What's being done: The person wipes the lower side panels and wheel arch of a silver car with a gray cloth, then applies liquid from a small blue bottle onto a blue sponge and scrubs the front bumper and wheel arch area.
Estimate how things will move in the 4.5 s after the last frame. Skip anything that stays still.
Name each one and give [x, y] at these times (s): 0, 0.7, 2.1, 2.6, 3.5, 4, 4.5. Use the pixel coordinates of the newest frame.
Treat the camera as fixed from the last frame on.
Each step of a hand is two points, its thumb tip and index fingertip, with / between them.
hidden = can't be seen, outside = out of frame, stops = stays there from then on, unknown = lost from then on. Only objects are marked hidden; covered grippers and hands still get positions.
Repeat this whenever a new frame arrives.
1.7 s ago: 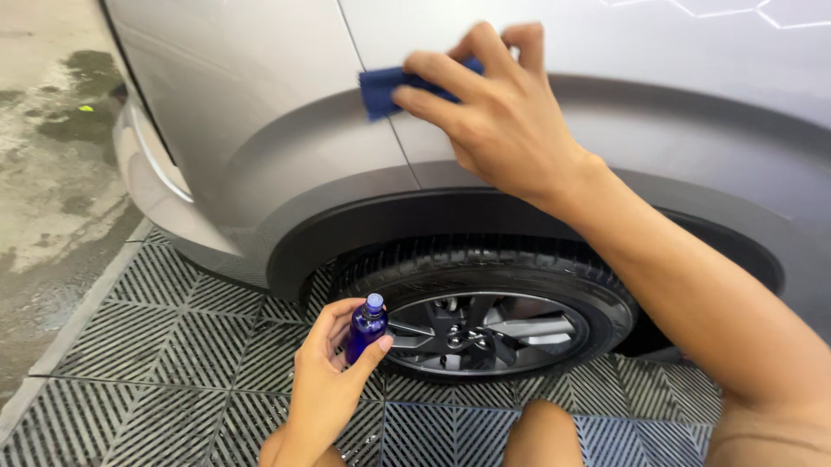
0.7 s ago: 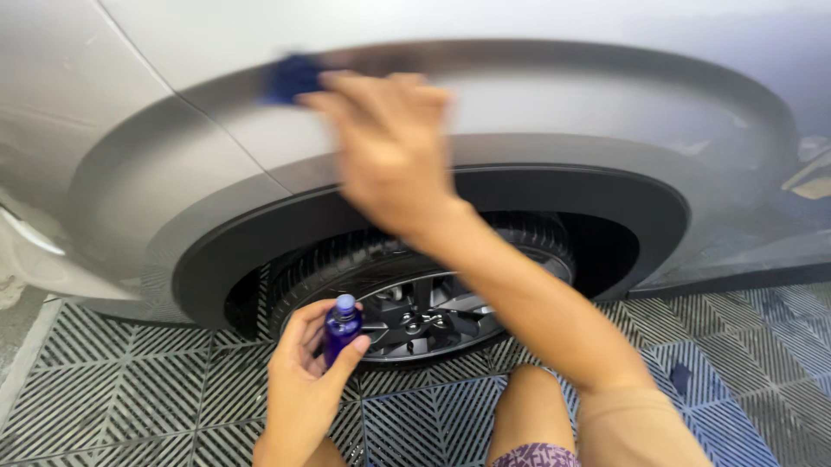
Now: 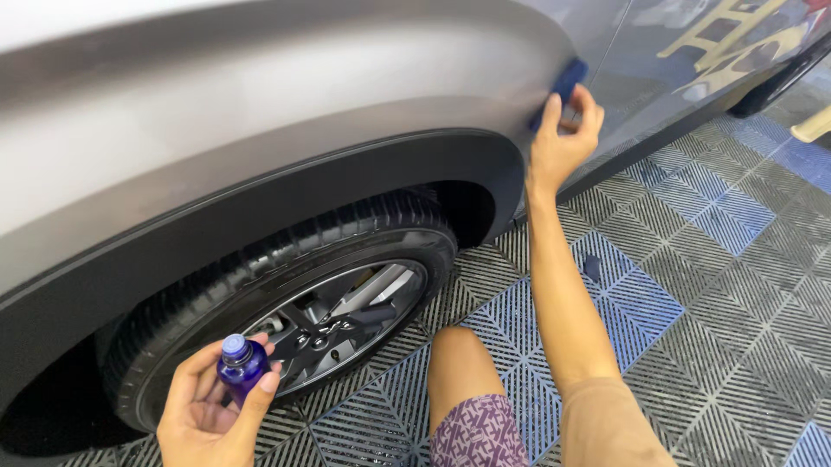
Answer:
small blue bottle: [244, 371] [257, 370] outside outside outside outside outside
blue cloth-wrapped applicator sponge: [560, 93] [364, 305] outside outside outside outside outside
left hand: [271, 372]/[237, 339] [277, 368]/[243, 342] outside outside outside outside outside
right hand: [552, 98]/[571, 87] [376, 298]/[358, 288] outside outside outside outside outside

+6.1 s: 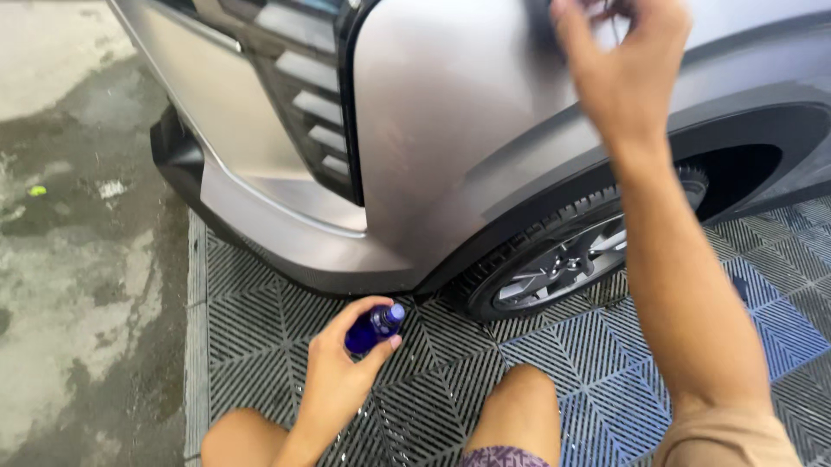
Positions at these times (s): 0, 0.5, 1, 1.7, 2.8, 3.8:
small blue bottle: [371, 330] [340, 328] [334, 335] [340, 340] [349, 345] [299, 364]
blue cloth-wrapped applicator sponge: hidden [381, 62] [397, 115] [414, 173] [626, 114] [390, 255]
left hand: [397, 339]/[388, 305] [366, 336]/[353, 300] [359, 341]/[345, 307] [364, 347]/[351, 315] [373, 349]/[361, 318] [324, 366]/[308, 337]
right hand: [562, 27]/[584, 5] [428, 104]/[409, 86] unknown

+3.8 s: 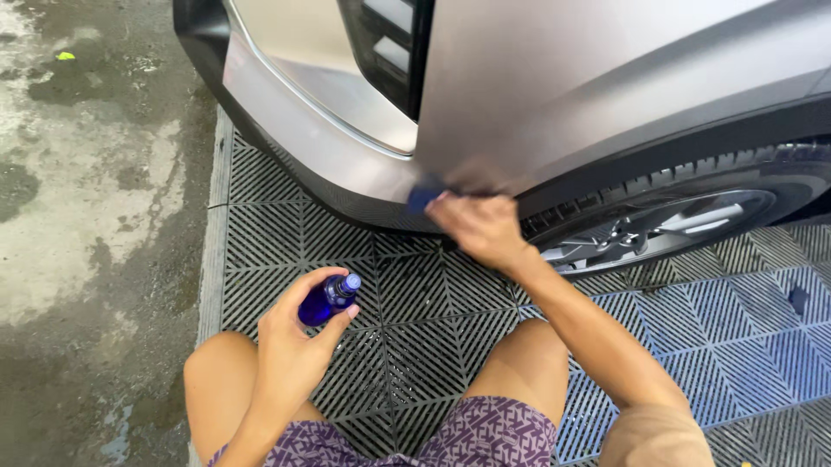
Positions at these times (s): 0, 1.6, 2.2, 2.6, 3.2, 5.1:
small blue bottle: [327, 300] [330, 259] [342, 265] [342, 267] [345, 268] [329, 254]
blue cloth-wrapped applicator sponge: [436, 201] outside outside [810, 23] [816, 26] hidden
left hand: [354, 307]/[341, 273] [355, 273]/[347, 238] [367, 276]/[359, 241] [366, 279]/[359, 244] [371, 278]/[364, 243] [355, 262]/[344, 228]
right hand: [449, 219]/[433, 207] outside [606, 69]/[596, 19] [780, 43]/outside [786, 39]/outside unknown

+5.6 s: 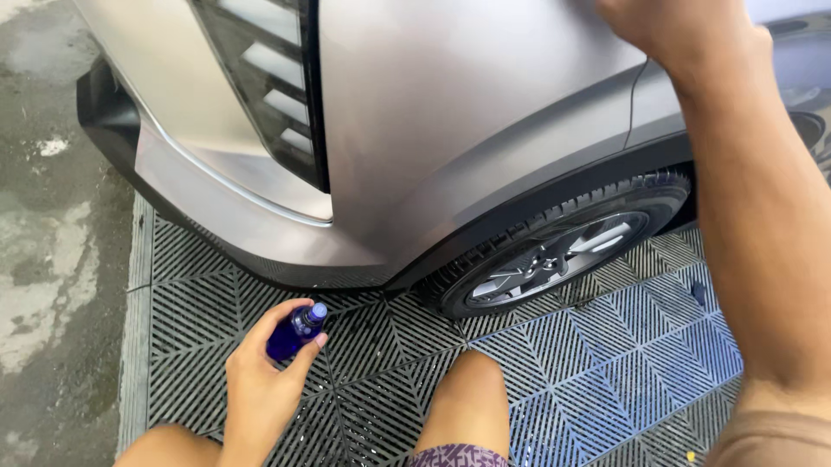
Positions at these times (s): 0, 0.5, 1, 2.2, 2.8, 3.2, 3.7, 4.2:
small blue bottle: [295, 331] [290, 331] [273, 341] [267, 358] [261, 370] [262, 354] [313, 347] [364, 373]
blue cloth-wrapped applicator sponge: hidden hidden [347, 93] [371, 206] [368, 242] [338, 317] [362, 341] [388, 335]
left hand: [320, 336]/[303, 303] [316, 333]/[297, 302] [300, 341]/[280, 311] [293, 360]/[276, 330] [287, 370]/[268, 342] [283, 365]/[255, 330] [313, 373]/[320, 318] [378, 394]/[378, 342]

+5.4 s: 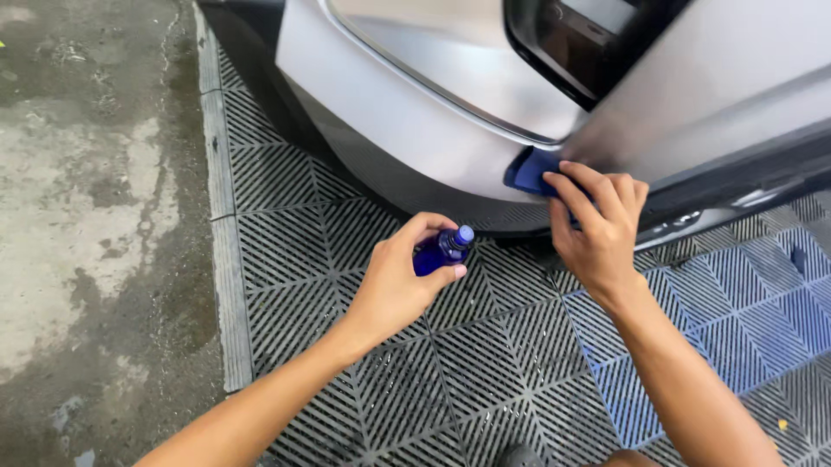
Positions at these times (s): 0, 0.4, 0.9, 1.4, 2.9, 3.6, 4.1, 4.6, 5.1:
small blue bottle: [441, 252] [336, 268] [295, 277] [241, 295] [257, 309] [288, 306] [341, 302] stops
blue cloth-wrapped applicator sponge: [540, 174] [394, 74] [492, 190] [292, 109] [321, 160] [494, 237] [496, 231] [446, 230] [520, 172]
left hand: [461, 271]/[451, 230] [362, 281]/[347, 244] [320, 285]/[303, 253] [270, 301]/[252, 271] [282, 316]/[263, 285] [307, 314]/[290, 283] [362, 313]/[346, 277] stops
right hand: [552, 192]/[546, 170] [410, 100]/[398, 80] [515, 204]/[471, 186] [324, 97]/[312, 99] [336, 153]/[341, 148] [505, 246]/[484, 238] [497, 242]/[481, 236] [471, 237]/[452, 230] [536, 200]/[523, 179]

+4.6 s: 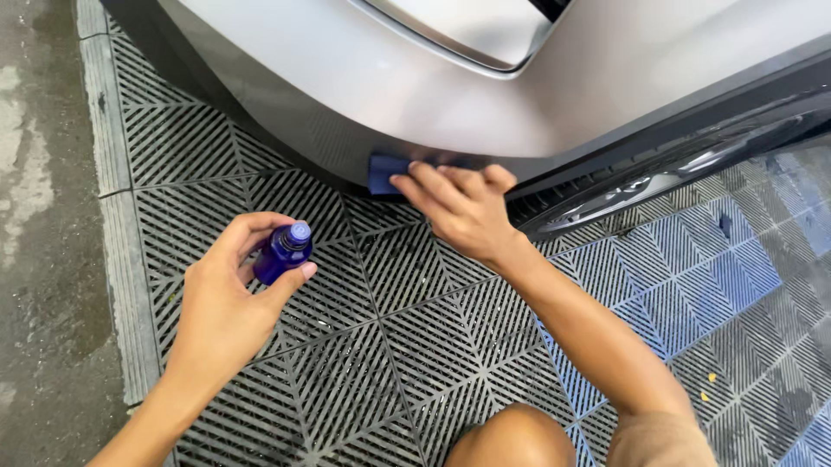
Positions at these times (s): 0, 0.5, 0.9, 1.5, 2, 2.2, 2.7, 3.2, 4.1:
small blue bottle: [282, 253] [277, 251] [265, 249] [231, 242] [135, 246] [141, 238] [118, 226] [83, 210] [79, 248]
blue cloth-wrapped applicator sponge: [403, 176] [489, 109] outside [388, 60] outside outside hidden hidden [310, 40]
left hand: [309, 263]/[289, 221] [304, 267]/[285, 227] [291, 260]/[272, 224] [263, 254]/[240, 216] [167, 248]/[137, 215] [172, 241]/[144, 209] [149, 225]/[120, 199] [114, 213]/[88, 186] [113, 252]/[85, 216]
right hand: [430, 186]/[409, 177] [504, 145]/[493, 116] [719, 81]/[702, 31] [415, 92]/[388, 61] [262, 11]/outside outside unknown

